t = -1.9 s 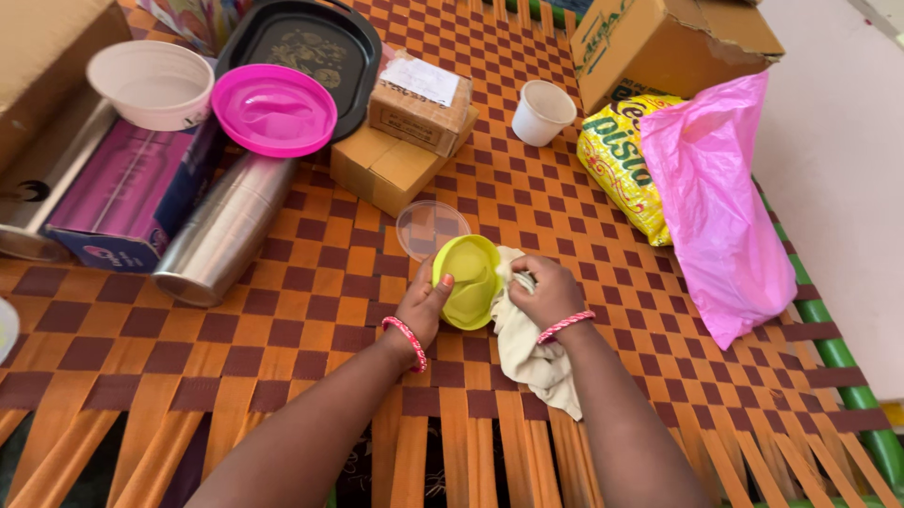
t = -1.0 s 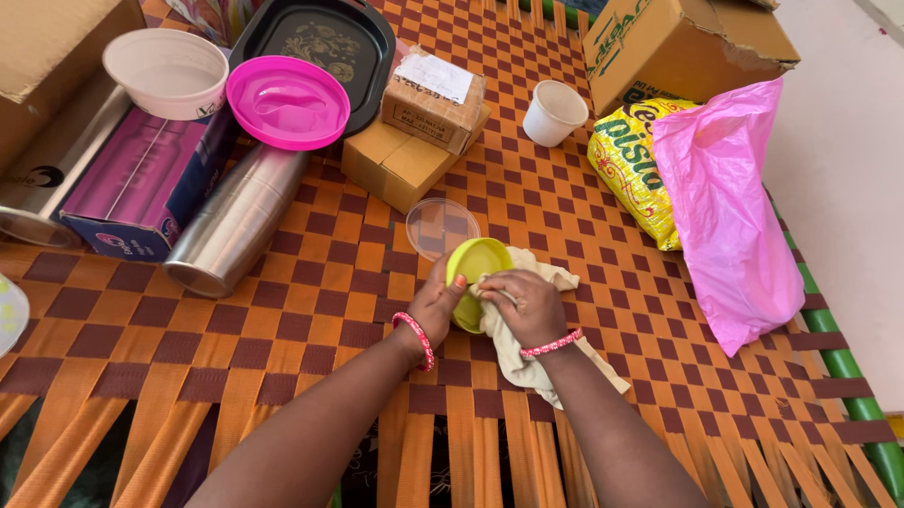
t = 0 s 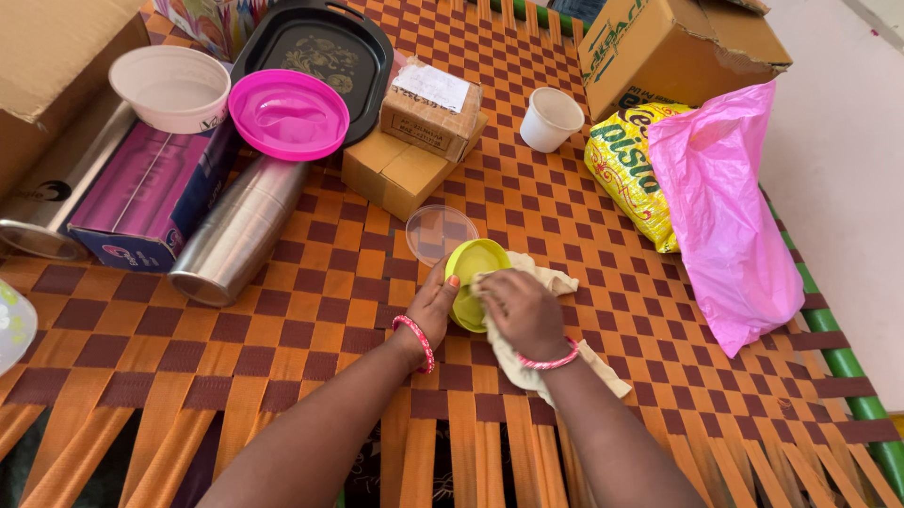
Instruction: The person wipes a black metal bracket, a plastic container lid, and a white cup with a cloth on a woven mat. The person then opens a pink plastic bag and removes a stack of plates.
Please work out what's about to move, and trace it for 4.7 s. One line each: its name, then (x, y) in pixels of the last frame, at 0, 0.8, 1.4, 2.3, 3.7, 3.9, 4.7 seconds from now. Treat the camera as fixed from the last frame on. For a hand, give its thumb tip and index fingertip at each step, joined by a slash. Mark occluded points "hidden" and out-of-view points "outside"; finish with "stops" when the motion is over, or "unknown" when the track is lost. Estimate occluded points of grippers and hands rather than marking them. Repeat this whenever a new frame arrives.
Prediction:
lime green plastic lid: (477, 284) (480, 276) (474, 284) (475, 285) (503, 286) (502, 287) (486, 270)
cream cloth: (542, 322) (555, 322) (558, 315) (548, 309) (546, 340) (548, 331) (554, 333)
left hand: (455, 274)/(462, 250) (458, 275)/(461, 249) (454, 271)/(464, 252) (459, 272)/(467, 253) (470, 290)/(464, 263) (476, 297)/(466, 277) (464, 287)/(458, 251)
right hand: (484, 293)/(484, 283) (465, 305)/(466, 296) (500, 288)/(494, 279) (492, 276)/(483, 267) (535, 305)/(534, 280) (556, 265)/(557, 251) (482, 298)/(477, 278)

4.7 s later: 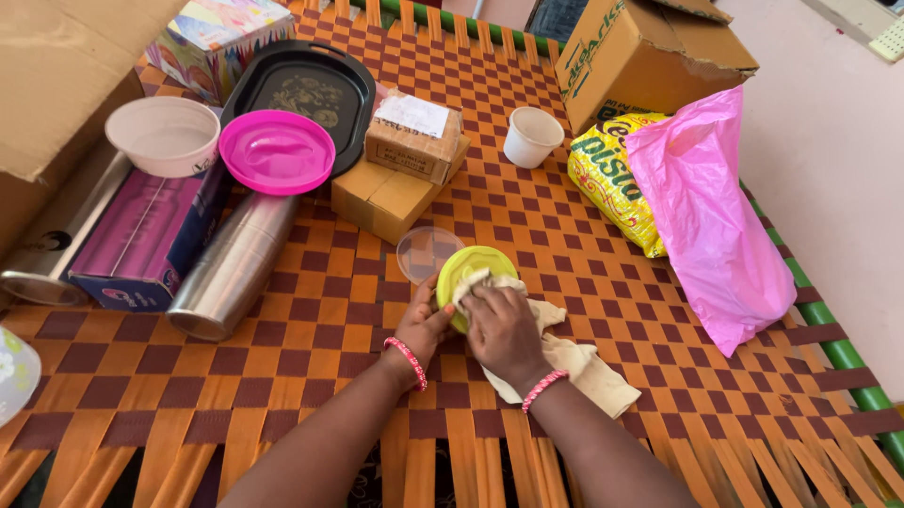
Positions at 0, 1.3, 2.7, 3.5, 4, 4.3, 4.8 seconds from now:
lime green plastic lid: (476, 286) (467, 294) (460, 299) (470, 292) (466, 287) (462, 276) (475, 290)
cream cloth: (545, 344) (556, 330) (543, 318) (561, 338) (570, 327) (539, 327) (544, 318)
left hand: (455, 305)/(447, 270) (455, 297)/(462, 285) (434, 284)/(445, 279) (446, 292)/(447, 285) (440, 290)/(440, 283) (431, 285)/(436, 279) (440, 290)/(447, 284)
right hand: (472, 314)/(466, 295) (474, 315)/(467, 290) (463, 306)/(467, 272) (501, 288)/(505, 275) (516, 291)/(512, 279) (459, 337)/(441, 318) (471, 331)/(456, 304)

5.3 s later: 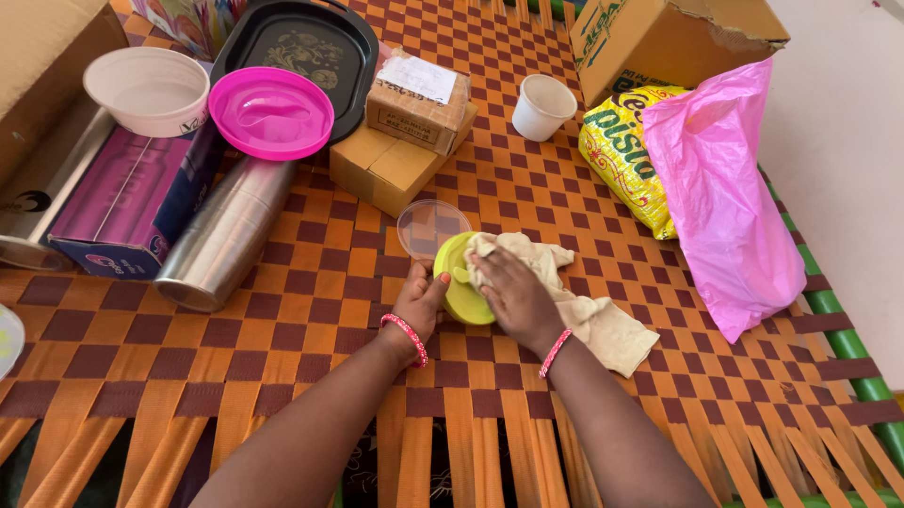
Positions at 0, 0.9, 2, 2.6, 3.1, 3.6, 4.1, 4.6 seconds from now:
lime green plastic lid: (468, 278) (497, 303) (495, 300) (495, 292) (494, 292) (498, 296) (492, 276) (433, 239)
cream cloth: (559, 296) (547, 294) (537, 285) (539, 295) (539, 293) (547, 286) (562, 306) (578, 285)
left hand: (445, 273)/(448, 267) (486, 349)/(464, 322) (483, 344)/(461, 308) (481, 343)/(462, 311) (479, 341)/(460, 311) (480, 339)/(462, 309) (476, 323)/(458, 296) (432, 289)/(441, 244)
right hand: (482, 289)/(471, 256) (516, 295)/(507, 278) (521, 290)/(513, 281) (491, 321)/(486, 315) (487, 325)/(481, 318) (521, 282)/(514, 274) (536, 286)/(527, 276) (613, 240)/(615, 229)

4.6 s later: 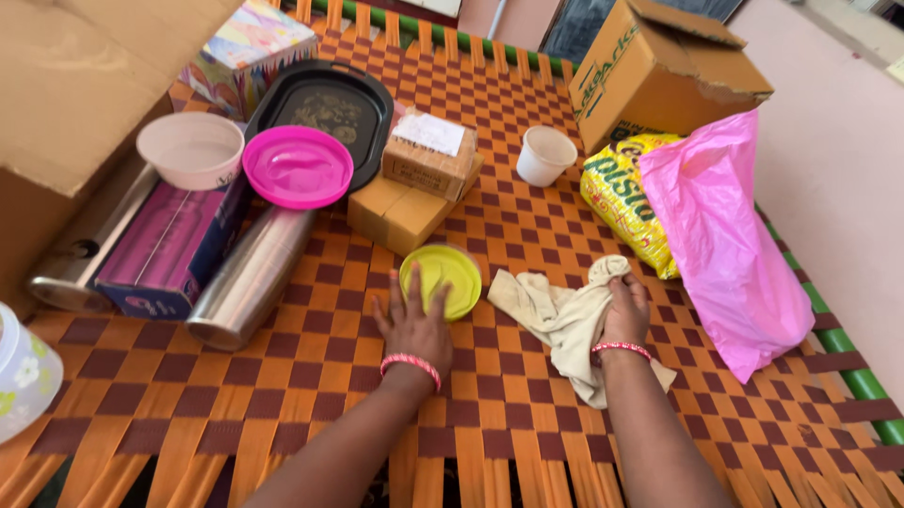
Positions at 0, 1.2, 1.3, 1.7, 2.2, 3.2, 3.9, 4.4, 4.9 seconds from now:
cream cloth: (573, 320) (521, 207) (521, 207) (521, 207) (533, 315) (533, 346) (536, 332) (528, 345) (532, 344)
white plastic cup: (545, 155) (538, 143) (539, 146) (538, 173) (492, 339) (494, 330) (489, 332) (494, 331) (497, 332)
left hand: (441, 329)/(448, 285) (462, 337)/(460, 331) (460, 339)/(459, 332) (457, 328)/(459, 304) (501, 381)/(460, 280) (503, 376)/(480, 301) (505, 376)/(472, 290) (509, 380)/(482, 296) (507, 383)/(480, 304)
right hand: (613, 280)/(615, 269) (547, 195)/(542, 169) (551, 189)/(546, 162) (568, 225)/(562, 186) (582, 350)/(572, 341) (495, 343)/(501, 295) (489, 380)/(489, 330) (525, 340)/(533, 310) (525, 336)/(511, 305)

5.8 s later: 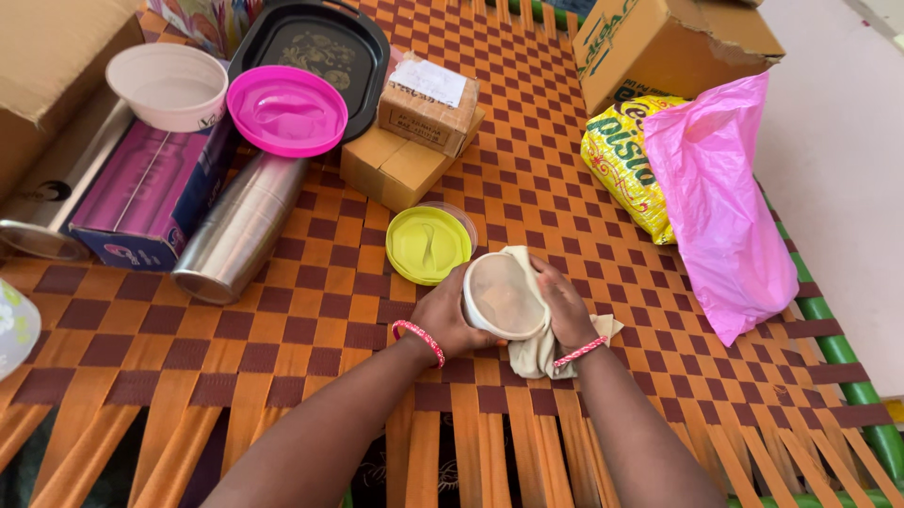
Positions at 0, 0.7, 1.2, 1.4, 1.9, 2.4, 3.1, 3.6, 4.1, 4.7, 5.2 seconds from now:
cream cloth: (542, 333) (518, 366) (513, 366) (529, 373) (508, 334) (529, 362) (519, 356) (515, 376) (517, 384) (557, 341) (553, 341)
white plastic cup: (503, 298) (507, 302) (506, 302) (528, 318) (488, 265) (519, 301) (527, 274) (517, 295) (524, 302) (509, 302) (512, 303)
left hand: (505, 344)/(481, 263) (517, 333)/(481, 267) (489, 305)/(497, 273) (494, 300)/(492, 287) (491, 297)/(447, 239) (522, 348)/(487, 263) (489, 293)/(450, 233) (521, 353)/(487, 244) (512, 355)/(477, 239) (510, 351)/(472, 258) (515, 350)/(484, 261)
right hand: (544, 273)/(525, 255) (576, 280)/(525, 269) (532, 285)/(522, 262) (540, 287)/(507, 281) (489, 312)/(514, 276) (576, 268)/(551, 261) (588, 282)/(572, 247) (579, 276)/(544, 252) (522, 288)/(490, 279) (607, 274)/(581, 274) (602, 282)/(598, 279)

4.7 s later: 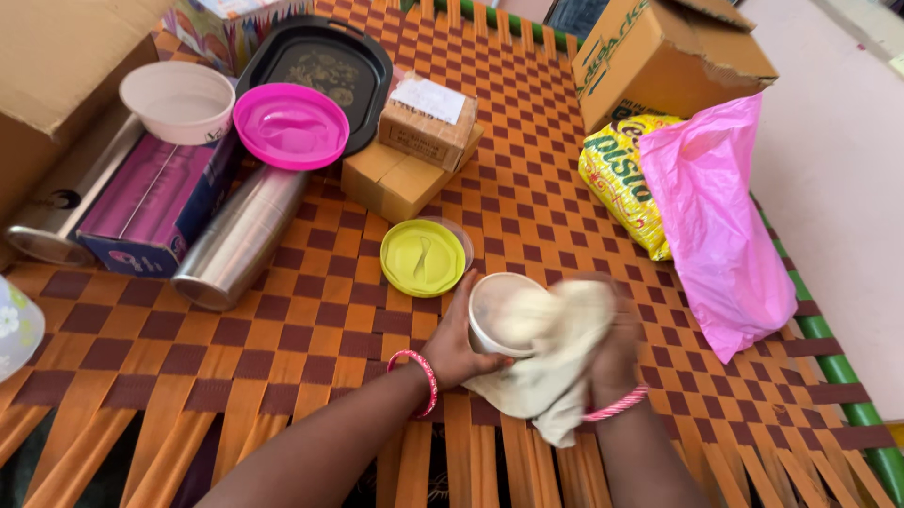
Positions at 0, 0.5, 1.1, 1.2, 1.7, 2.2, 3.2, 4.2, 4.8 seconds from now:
cream cloth: (554, 356) (552, 356) (516, 352) (524, 341) (528, 373) (531, 364) (512, 320) (500, 404) (567, 322)
white plastic cup: (507, 316) (510, 318) (506, 318) (504, 325) (509, 315) (507, 316) (484, 301) (533, 350) (503, 208)
left hand: (507, 365)/(471, 273) (513, 364)/(483, 276) (512, 366)/(511, 329) (508, 367)/(478, 284) (517, 364)/(493, 279) (513, 361)/(475, 273) (494, 353)/(457, 263) (518, 400)/(514, 307) (513, 263)/(466, 196)
right hand: (602, 289)/(577, 289) (600, 298)/(596, 295) (494, 365)/(471, 333) (511, 329)/(503, 290) (534, 320)/(548, 318) (514, 314)/(516, 278) (505, 339)/(477, 330) (529, 311)/(496, 313) (562, 288)/(568, 277)

